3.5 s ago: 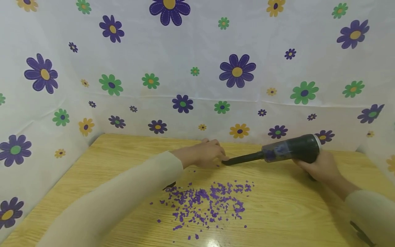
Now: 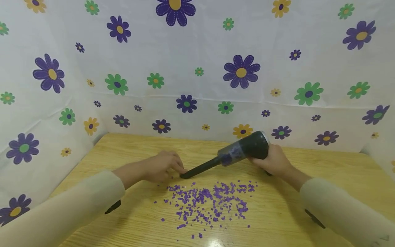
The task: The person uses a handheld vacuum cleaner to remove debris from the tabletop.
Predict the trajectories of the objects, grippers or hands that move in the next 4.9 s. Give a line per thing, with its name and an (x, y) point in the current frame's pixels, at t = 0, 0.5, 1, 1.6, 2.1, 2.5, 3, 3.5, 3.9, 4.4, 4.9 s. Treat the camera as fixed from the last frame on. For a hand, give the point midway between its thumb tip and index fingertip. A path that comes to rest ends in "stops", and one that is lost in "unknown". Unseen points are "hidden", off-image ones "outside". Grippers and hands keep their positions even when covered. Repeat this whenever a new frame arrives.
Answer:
black handheld vacuum cleaner: (235, 153) (222, 155) (210, 156) (220, 156) (225, 158) (231, 157) (239, 158) (249, 157) (261, 157) (276, 160) (292, 161)
left hand: (173, 170) (161, 169) (149, 172) (158, 175) (162, 176) (168, 176) (175, 176) (183, 174) (193, 173) (207, 175) (220, 176)
right hand: (241, 151) (231, 156) (220, 157) (228, 155) (231, 156) (237, 156) (245, 157) (255, 157) (267, 159) (282, 162) (297, 164)

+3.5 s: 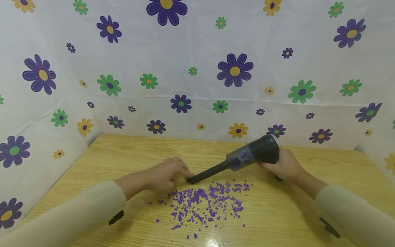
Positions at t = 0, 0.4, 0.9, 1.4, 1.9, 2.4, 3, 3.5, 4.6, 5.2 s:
black handheld vacuum cleaner: (244, 156) (255, 156) (271, 158) (287, 160) (304, 163) (315, 164) (305, 167) (302, 168) (293, 163) (296, 164)
left hand: (178, 174) (188, 173) (202, 175) (215, 176) (230, 174) (238, 172) (232, 178) (230, 179) (227, 179) (230, 179)
right hand: (250, 156) (262, 158) (277, 161) (292, 162) (309, 165) (318, 170) (312, 174) (308, 171) (299, 170) (303, 172)

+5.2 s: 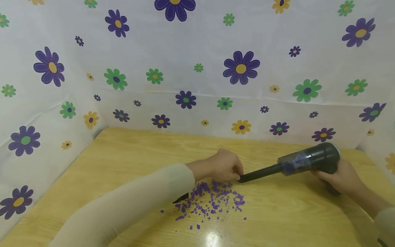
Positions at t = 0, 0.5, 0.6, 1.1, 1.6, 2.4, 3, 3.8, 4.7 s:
black handheld vacuum cleaner: (298, 161) (298, 162) (298, 162) (296, 159) (299, 163) (303, 173) (305, 179) (307, 180) (287, 158)

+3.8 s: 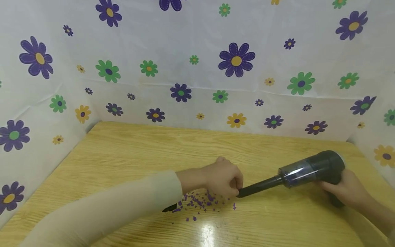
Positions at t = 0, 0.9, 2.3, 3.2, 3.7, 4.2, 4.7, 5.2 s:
black handheld vacuum cleaner: (301, 172) (281, 151) (294, 171) (292, 173) (293, 167) (289, 166) (290, 168) (283, 168)
left hand: (230, 188) (220, 167) (228, 194) (226, 196) (222, 178) (220, 173) (221, 172) (217, 170)
right hand: (305, 177) (286, 159) (301, 176) (299, 179) (297, 171) (295, 170) (294, 176) (288, 175)

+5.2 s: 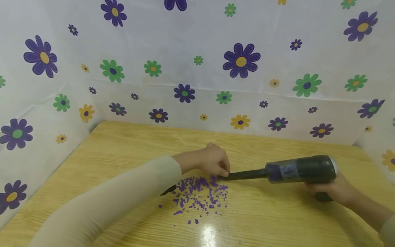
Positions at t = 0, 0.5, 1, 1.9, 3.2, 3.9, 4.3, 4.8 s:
black handheld vacuum cleaner: (288, 171) (280, 168) (273, 165) (255, 163) (216, 161) (215, 162) (222, 164) (218, 173)
left hand: (221, 172) (216, 172) (210, 171) (195, 173) (161, 177) (160, 179) (165, 183) (162, 195)
right hand: (293, 178) (287, 176) (280, 173) (265, 169) (227, 161) (227, 162) (232, 163) (230, 167)

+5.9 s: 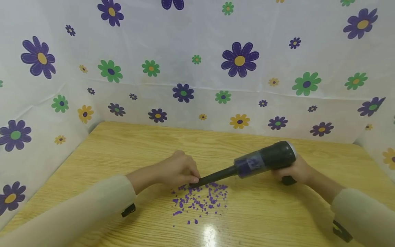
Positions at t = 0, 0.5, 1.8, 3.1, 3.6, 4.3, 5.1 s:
black handheld vacuum cleaner: (253, 163) (255, 163) (242, 161) (236, 167) (234, 170) (236, 179) (236, 177)
left hand: (193, 178) (195, 176) (185, 177) (178, 189) (177, 192) (176, 204) (174, 198)
right hand: (263, 168) (265, 168) (253, 165) (247, 166) (245, 166) (247, 172) (246, 174)

